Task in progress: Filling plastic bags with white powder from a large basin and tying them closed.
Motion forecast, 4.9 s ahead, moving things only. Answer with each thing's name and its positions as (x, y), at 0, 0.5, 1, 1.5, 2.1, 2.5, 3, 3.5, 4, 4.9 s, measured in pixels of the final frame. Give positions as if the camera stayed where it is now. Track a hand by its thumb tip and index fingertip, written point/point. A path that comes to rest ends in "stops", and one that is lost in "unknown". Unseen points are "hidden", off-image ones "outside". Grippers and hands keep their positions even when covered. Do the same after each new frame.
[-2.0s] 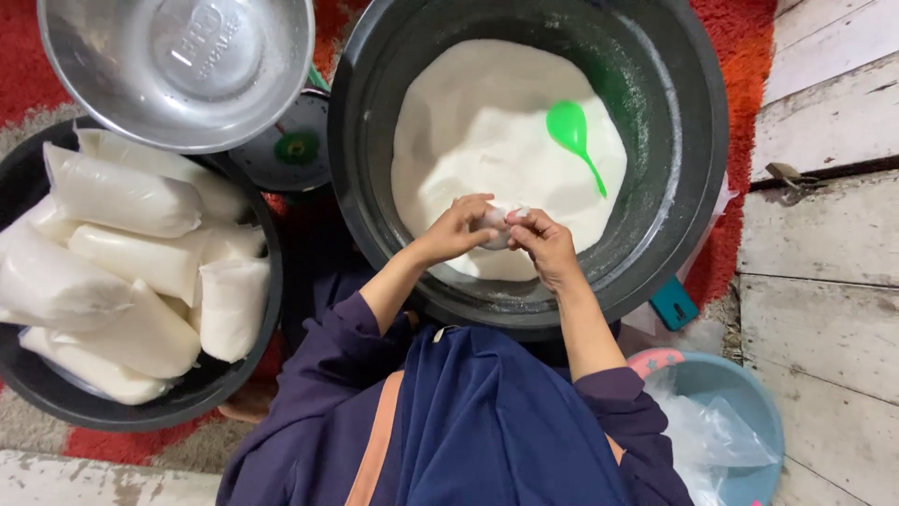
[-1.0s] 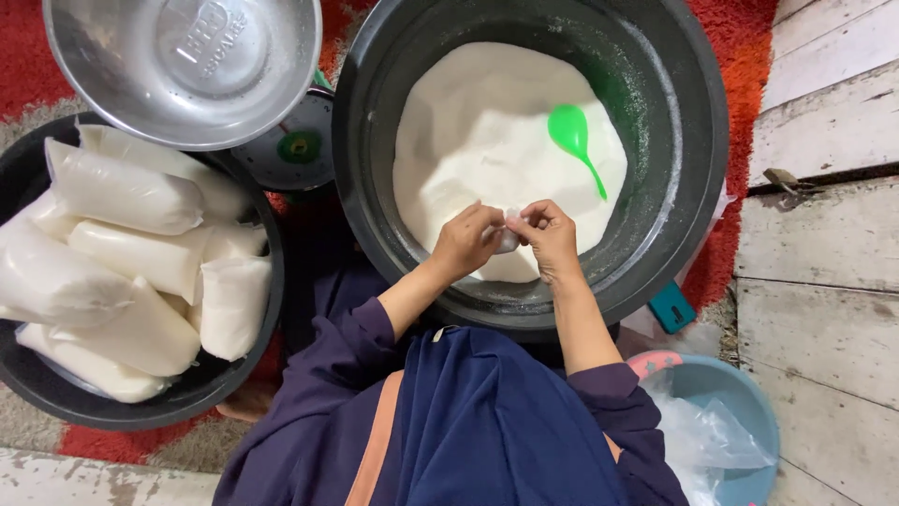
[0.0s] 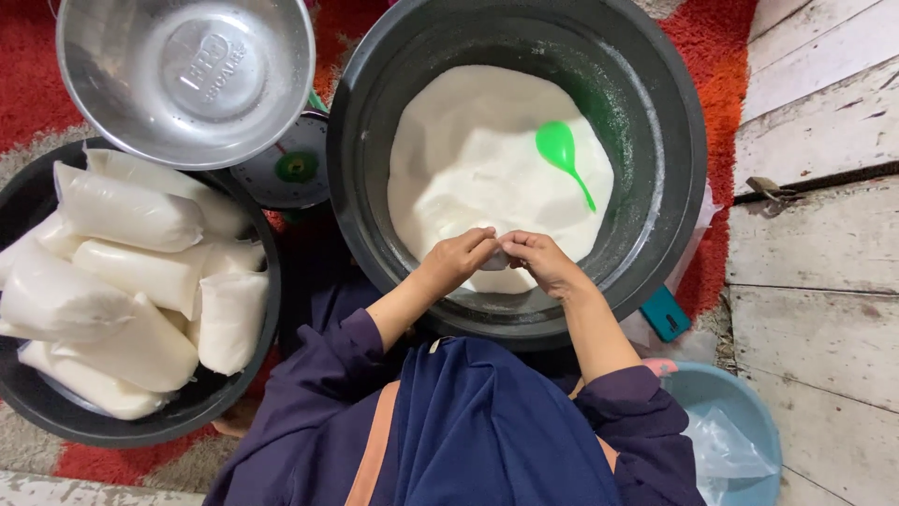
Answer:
plastic bag of white powder: (494, 259) (492, 238) (481, 238) (485, 237) (485, 243) (498, 251) (494, 258) (493, 256) (494, 247) (485, 233)
left hand: (490, 243)/(493, 243) (474, 233)/(479, 234) (459, 240)/(462, 238) (473, 253)/(467, 253) (486, 230)/(488, 222) (493, 257)/(497, 222) (490, 249)/(485, 238) (490, 249)/(490, 246) (484, 237)/(482, 236) (445, 221)/(438, 240)
right hand: (503, 246)/(496, 247) (509, 235)/(507, 229) (502, 232)/(502, 244) (520, 216)/(513, 230) (494, 236)/(492, 227) (497, 236)/(499, 224) (497, 247)/(496, 245) (499, 243)/(498, 247) (504, 239)/(507, 225) (469, 256)/(488, 214)

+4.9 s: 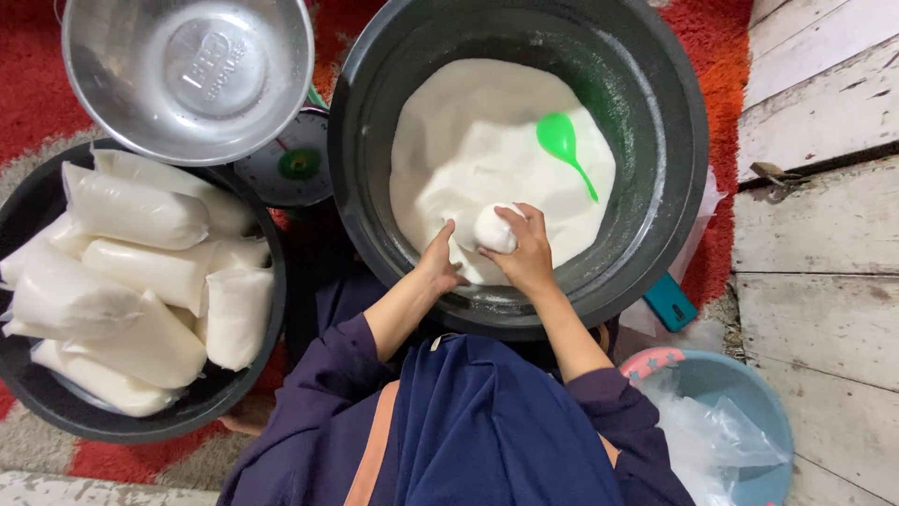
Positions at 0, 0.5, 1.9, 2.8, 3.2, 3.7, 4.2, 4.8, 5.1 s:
plastic bag of white powder: (493, 231) (494, 250) (284, 277) (165, 306) (168, 308) (168, 308) (168, 308) (154, 303) (147, 295)
green plastic scoop: (560, 143) (560, 143) (560, 143) (560, 143) (563, 147) (590, 136) (606, 157) (613, 158) (613, 158)
left hand: (452, 219)/(445, 237) (474, 210)/(505, 228) (254, 259)/(267, 212) (219, 306)/(142, 279) (236, 295)/(162, 280) (323, 269)/(321, 247) (293, 294)/(289, 274) (214, 334)/(119, 299) (206, 324)/(116, 300)
right hand: (477, 254)/(496, 211) (531, 259)/(478, 229) (531, 248)/(535, 239) (536, 256)/(536, 245) (580, 196)/(589, 186) (623, 158)/(617, 152) (620, 169)/(624, 172) (490, 225)/(508, 229) (470, 262)/(461, 228)

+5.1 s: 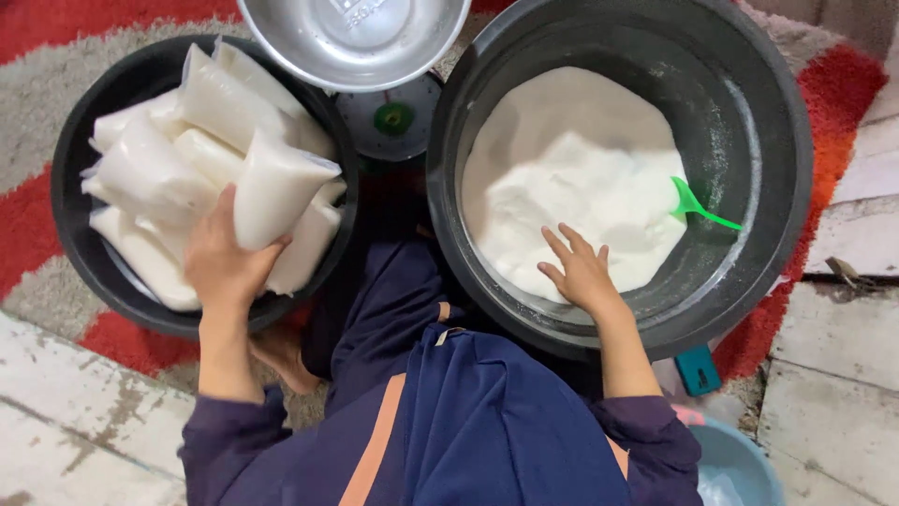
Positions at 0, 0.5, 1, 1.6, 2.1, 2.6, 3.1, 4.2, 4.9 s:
plastic bag of white powder: (272, 190) (514, 220) (617, 223) (618, 186) (628, 174) (613, 197) (606, 206) stops
left hand: (298, 237)/(234, 186) (489, 196)/(504, 206) (575, 189)/(592, 226) (595, 201)/(599, 180) (615, 157)/(612, 158) (611, 183)/(619, 176) (610, 185)/(611, 180) (607, 199)/(614, 177) (614, 195)/(618, 185)
right hand: (543, 266)/(544, 231) (542, 316)/(609, 241) (587, 250)/(646, 193) (577, 213)/(628, 159) (615, 189)/(636, 157) (611, 200)/(634, 190) (625, 191)/(623, 186) (627, 190)/(632, 190) (632, 186)/(631, 182)

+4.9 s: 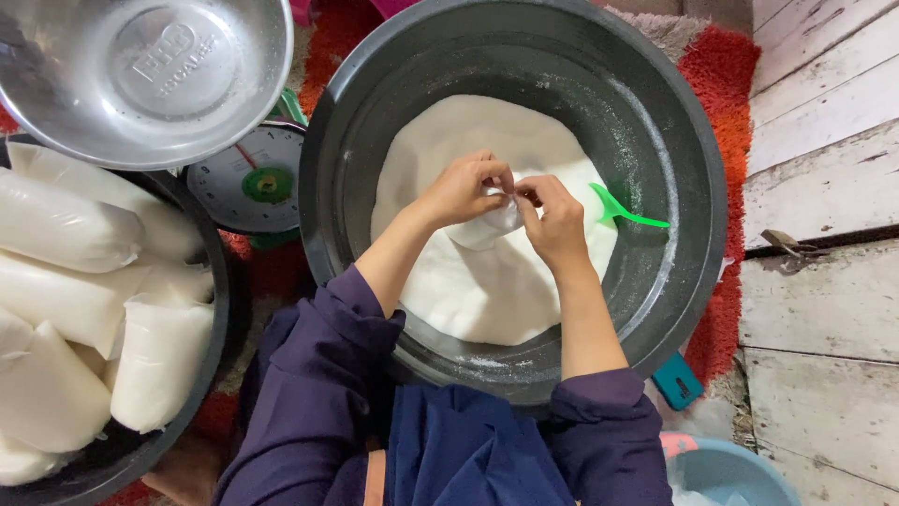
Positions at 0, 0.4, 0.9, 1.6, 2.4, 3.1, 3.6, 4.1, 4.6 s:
right hand: (517, 193)/(514, 189) (515, 213)/(511, 186) (525, 211)/(524, 188) (522, 201)/(521, 195) (526, 204)/(526, 203) (527, 207)/(525, 200) (532, 209)/(527, 192) (526, 212)/(534, 201) (530, 213)/(530, 208)

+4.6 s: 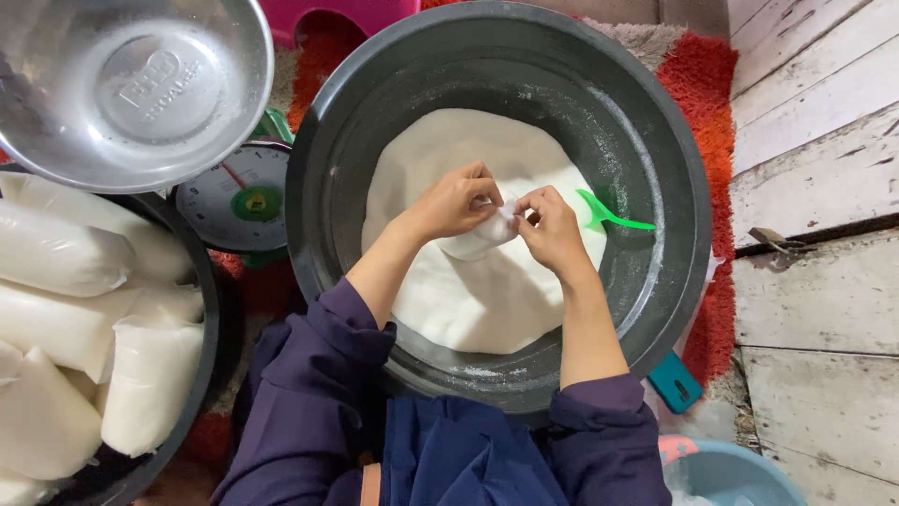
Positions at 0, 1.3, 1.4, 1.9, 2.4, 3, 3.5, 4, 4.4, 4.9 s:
left hand: (487, 213)/(491, 207) (492, 217)/(490, 206) (493, 213)/(489, 203) (492, 215)/(490, 204) (498, 212)/(481, 202) (498, 208)/(493, 195) (499, 205)/(495, 193) (503, 191)/(493, 188) (493, 168)/(490, 168) (503, 180)/(501, 181)
right hand: (515, 220)/(515, 215) (501, 215)/(512, 211) (507, 218)/(515, 216) (509, 218)/(514, 213) (509, 216)/(517, 198) (523, 209)/(531, 202) (526, 193)/(527, 194) (534, 194)/(534, 189) (533, 198)/(536, 189) (530, 198)/(531, 195)

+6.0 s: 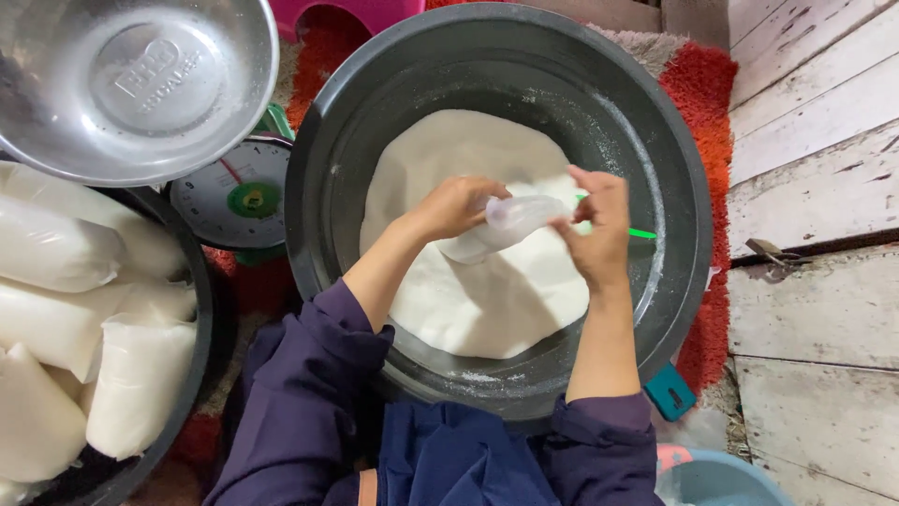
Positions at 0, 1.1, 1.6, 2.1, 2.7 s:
plastic bag of white powder: (492, 231) (496, 232) (481, 210) (479, 174) (529, 184)
left hand: (492, 214)/(503, 198) (517, 222)/(524, 199) (487, 160)/(499, 187) (426, 124)/(471, 148) (435, 141)/(469, 178)
right hand: (543, 217)/(570, 166) (545, 195)/(541, 202) (494, 218)/(505, 186) (532, 180)/(539, 179) (623, 191)/(569, 174)

